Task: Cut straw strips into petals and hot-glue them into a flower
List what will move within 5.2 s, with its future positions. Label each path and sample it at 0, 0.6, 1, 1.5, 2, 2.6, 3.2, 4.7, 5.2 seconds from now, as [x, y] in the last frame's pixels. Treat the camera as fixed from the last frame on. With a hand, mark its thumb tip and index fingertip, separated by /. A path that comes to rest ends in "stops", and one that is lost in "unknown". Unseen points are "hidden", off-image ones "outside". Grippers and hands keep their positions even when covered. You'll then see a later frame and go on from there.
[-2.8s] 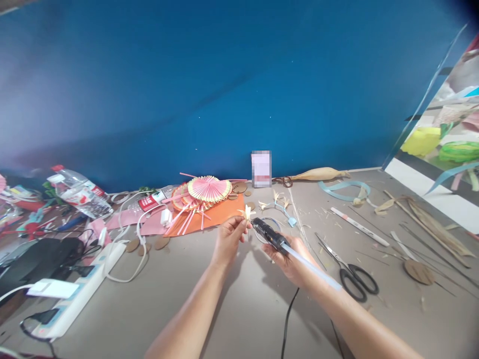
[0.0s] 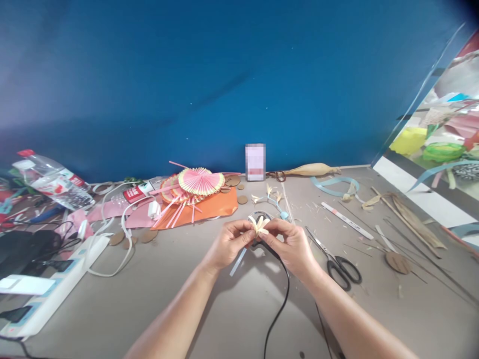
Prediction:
small straw flower: [259, 226] [262, 235] [259, 225] [246, 214] [246, 217] [252, 232] [252, 224] [275, 203] [275, 204]
left hand: [259, 231]/[259, 240] [259, 235]/[263, 244] [257, 229]/[258, 237] [249, 221]/[249, 229] [252, 228]/[253, 229] [255, 236]/[255, 238] [258, 233]/[258, 230] unknown
right hand: [261, 231]/[259, 235] [263, 237]/[260, 236] [263, 233]/[260, 227] [256, 239]/[252, 241] [256, 240]/[254, 244] [257, 238]/[252, 242] [259, 235]/[254, 240] [275, 226]/[273, 229] [277, 225]/[274, 229]

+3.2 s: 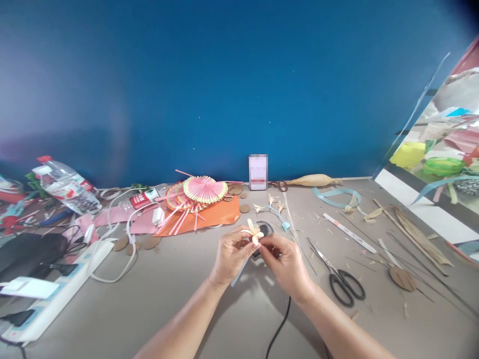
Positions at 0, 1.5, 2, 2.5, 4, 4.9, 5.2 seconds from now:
small straw flower: [254, 233] [276, 213] [276, 214] [280, 212] [264, 222] [264, 234] [265, 238]
right hand: [260, 245]/[255, 250] [276, 236]/[274, 240] [278, 236]/[275, 240] [278, 232]/[277, 235] [263, 232]/[262, 237] [273, 234]/[266, 229] [271, 234]/[270, 239]

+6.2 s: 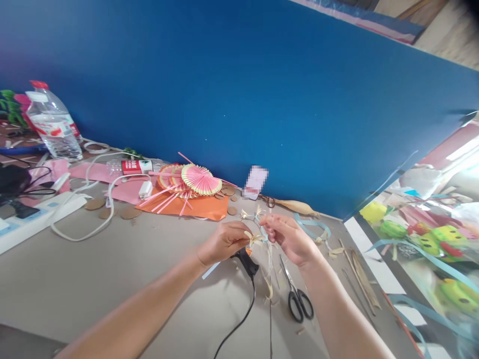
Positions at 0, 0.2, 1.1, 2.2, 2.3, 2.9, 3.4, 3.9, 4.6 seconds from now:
small straw flower: [254, 239] [253, 241] [253, 235] [254, 222] [255, 225] [253, 247] [250, 245] [251, 248] [241, 228]
white pen: [318, 261] [318, 261] [318, 261] [309, 255] [313, 241] [253, 232] [243, 238] [242, 237] [250, 232]
left hand: [251, 240]/[253, 247] [252, 242]/[252, 250] [248, 237]/[249, 244] [256, 231]/[250, 240] [255, 233]/[249, 242] [248, 248]/[245, 260] [247, 246]/[247, 256] [245, 246]/[245, 253] [243, 235]/[240, 242]
right hand: [266, 220]/[261, 226] [258, 235]/[259, 238] [267, 218]/[264, 219] [315, 257]/[313, 262] [314, 247]/[313, 251] [256, 235]/[260, 240] [251, 241]/[255, 246] [250, 235]/[257, 243] unknown

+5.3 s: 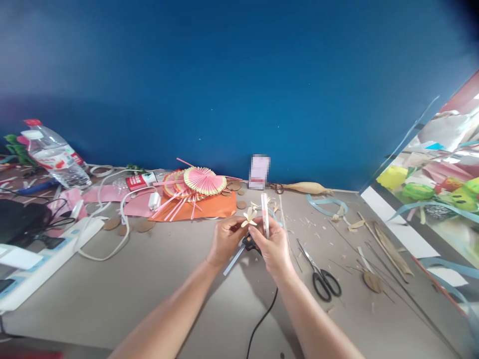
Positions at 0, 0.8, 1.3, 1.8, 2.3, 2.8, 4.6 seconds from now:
small straw flower: [249, 218] [255, 220] [252, 220] [261, 232] [262, 235] [262, 237] [236, 207]
white pen: [266, 219] [269, 220] [271, 217] [265, 223] [265, 223] [264, 226] [325, 222]
left hand: [250, 224]/[251, 228] [253, 229]/[256, 231] [253, 226]/[254, 226] [260, 234]/[262, 235] [262, 239]/[262, 239] [260, 240]/[263, 241] [240, 216]/[239, 217]
right hand: [250, 227]/[253, 224] [255, 227]/[256, 227] [266, 224]/[264, 222] [271, 222]/[269, 239] [266, 224]/[265, 239] [266, 227]/[263, 240] [304, 250]/[286, 247]

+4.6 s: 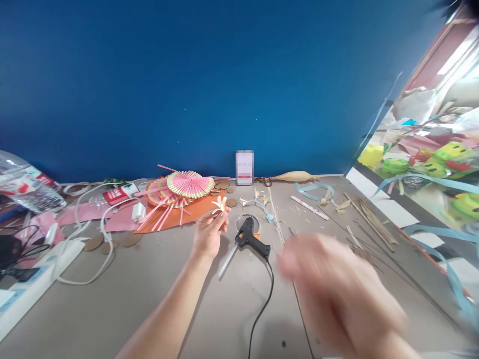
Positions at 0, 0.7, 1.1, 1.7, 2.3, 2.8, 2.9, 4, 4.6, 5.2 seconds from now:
small straw flower: [220, 205] [236, 213] [245, 215] [287, 192] [292, 188] [259, 205] [260, 206] [266, 203] [259, 204] [252, 210]
straw flower stem with blue ribbon: [269, 216] [269, 216] [269, 216] [272, 205] [274, 195] [245, 212] [246, 214] [245, 222] [251, 224] [255, 225]
left hand: [226, 213]/[225, 214] [240, 225]/[241, 226] [249, 228]/[250, 227] unknown
right hand: [285, 236]/[269, 237] [241, 226]/[238, 230] [248, 228]/[248, 234] [285, 200]/[284, 203] [287, 198]/[287, 202] [260, 219]/[261, 224] [259, 219]/[260, 224] [266, 216]/[265, 217] [257, 216]/[258, 221] [253, 222]/[252, 224]

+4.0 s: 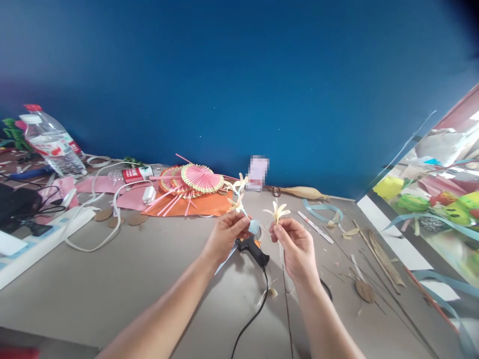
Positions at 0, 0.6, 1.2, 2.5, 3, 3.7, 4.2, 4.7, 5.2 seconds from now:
small straw flower: [278, 212] [270, 212] [262, 216] [264, 217] [264, 218] [260, 216] [262, 217] [261, 217] [264, 220]
straw flower stem with blue ribbon: [253, 226] [259, 230] stops
left hand: [250, 218]/[251, 222] [256, 224]/[255, 228] [256, 223]/[255, 226] [260, 230]/[263, 225] [260, 229]/[260, 228] [257, 224]/[256, 224] [258, 226]/[258, 228] [258, 225]/[257, 228] [259, 226]/[259, 233]
right hand: [276, 225]/[274, 227] [267, 224]/[266, 229] [261, 228]/[259, 231] [261, 229]/[259, 231] [260, 230]/[256, 230] [260, 235]/[252, 229] [260, 231]/[253, 229] [261, 232]/[259, 230] [263, 231]/[263, 232]

